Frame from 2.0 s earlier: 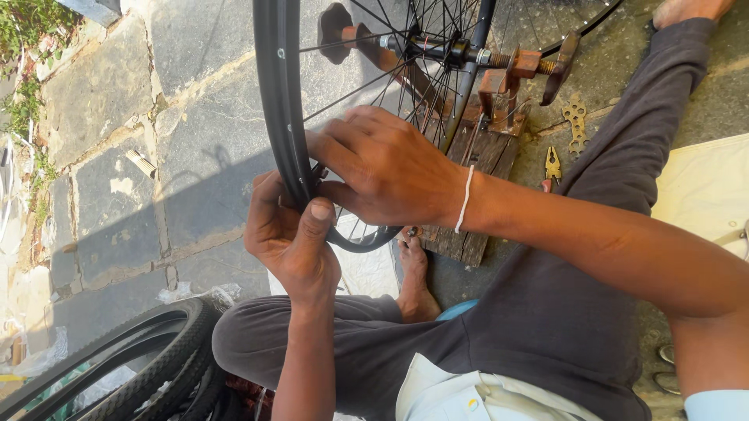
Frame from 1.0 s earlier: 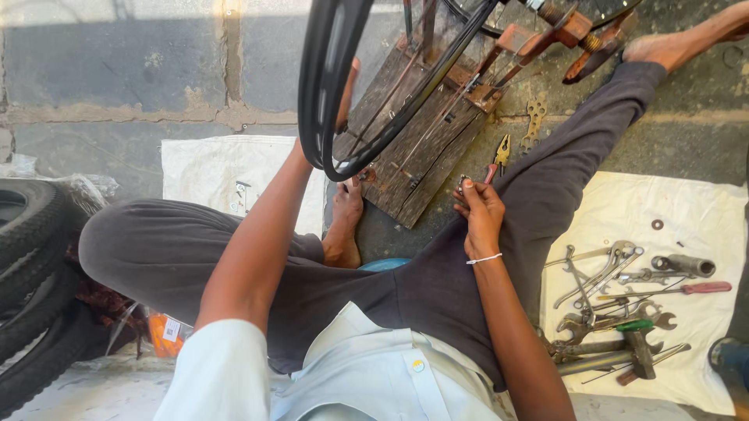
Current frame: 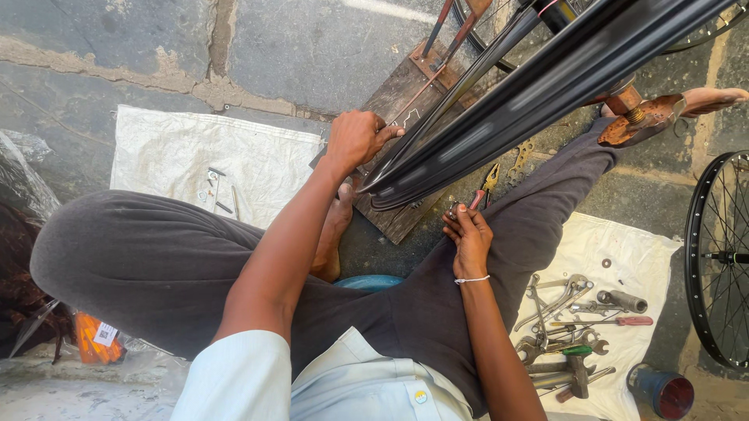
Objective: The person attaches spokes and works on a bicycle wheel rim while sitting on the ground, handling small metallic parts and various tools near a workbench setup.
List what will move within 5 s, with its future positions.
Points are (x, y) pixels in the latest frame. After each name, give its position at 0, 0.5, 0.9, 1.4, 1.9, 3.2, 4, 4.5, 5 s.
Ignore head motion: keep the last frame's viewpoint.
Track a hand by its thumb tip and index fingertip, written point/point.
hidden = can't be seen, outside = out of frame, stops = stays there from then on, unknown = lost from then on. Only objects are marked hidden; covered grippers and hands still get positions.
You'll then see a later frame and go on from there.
black spoked bicycle wheel: (544, 76) (534, 75) (535, 75) (527, 80) (521, 85) (517, 87) (502, 94) (485, 92) (560, 48)
small round metal spoke wrench: (454, 209) (454, 207) (458, 205) (399, 223) (387, 216) (391, 230) (386, 213) (393, 224) (481, 126)
left hand: (406, 133)/(376, 140) (407, 132)/(377, 141) (407, 132)/(378, 140) (406, 132)/(378, 139) (406, 132)/(380, 137) (406, 132)/(379, 140) (405, 131)/(382, 136) (388, 130)/(380, 130) outside
right hand: (462, 205)/(454, 208) (461, 204)/(454, 208) (459, 204)/(452, 207) (387, 226)/(398, 228) (368, 201)/(380, 193) (362, 208)/(392, 231) (374, 198)/(382, 188) (374, 211)/(393, 214) (458, 148)/(511, 113)

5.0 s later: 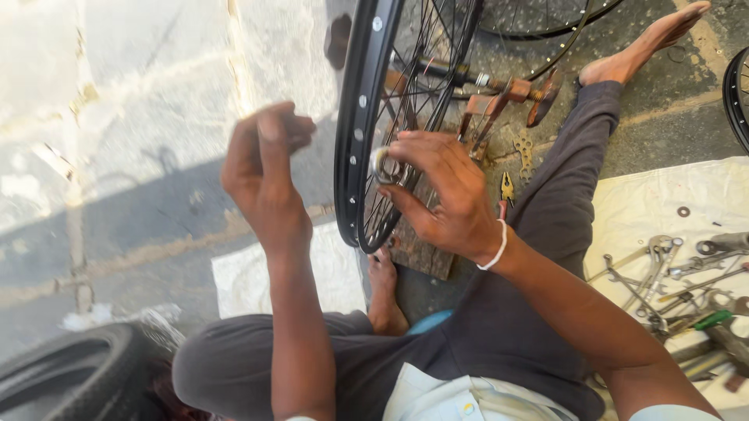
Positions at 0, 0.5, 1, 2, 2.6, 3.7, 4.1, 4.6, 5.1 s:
black spoked bicycle wheel: (404, 99) (416, 75) (410, 75) (389, 110) (368, 136) (352, 184) (346, 188) (340, 190) (337, 191)
small round metal spoke wrench: (387, 166) (369, 125) (372, 135) (501, 161) (440, 218) (413, 208) stops
left hand: (283, 123)/(296, 108) (341, 140)/(347, 126) (343, 143)/(328, 126) (296, 213)/(324, 203) (326, 232)/(324, 228) (357, 239)/(357, 236) (357, 241)/(357, 238) (357, 247)/(358, 240) (365, 251)/(360, 241)
right hand: (386, 186)/(396, 150) (363, 162)/(376, 128) (380, 166)/(355, 131) (486, 166)/(499, 144) (434, 227)/(442, 218) (412, 218)/(414, 208) stops

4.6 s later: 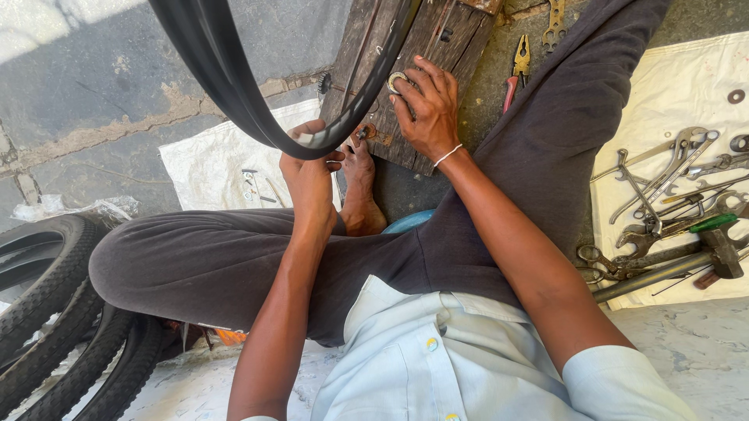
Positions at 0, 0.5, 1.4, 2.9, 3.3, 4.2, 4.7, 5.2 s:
black spoked bicycle wheel: (295, 53) (292, 54) (290, 56) (320, 41) (295, 58) (288, 46) (301, 44) (287, 50)
left hand: (323, 135)/(324, 125) (334, 140)/(328, 126) (349, 149)/(333, 117) outside (279, 82)/(243, 58) (334, 146)/(310, 128) (285, 91)/(220, 62) (356, 130)/(340, 113)

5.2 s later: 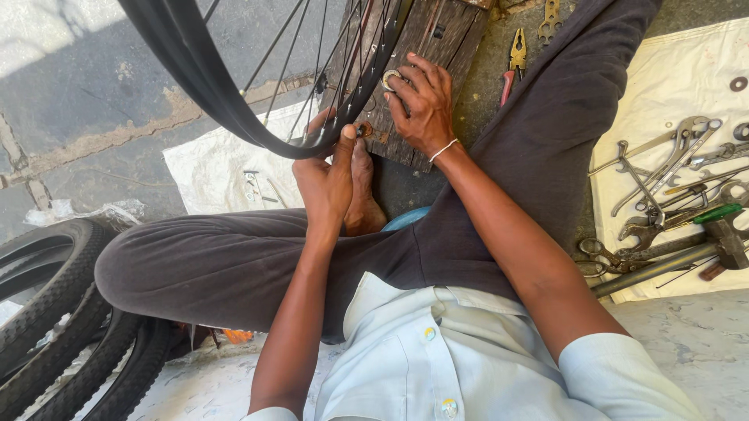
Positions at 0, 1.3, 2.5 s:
black spoked bicycle wheel: (281, 53) outside outside
small round metal spoke wrench: (392, 80) outside outside
left hand: (351, 129)/(335, 112) (245, 62)/outside outside
right hand: (390, 95)/(392, 82) (252, 46)/outside outside

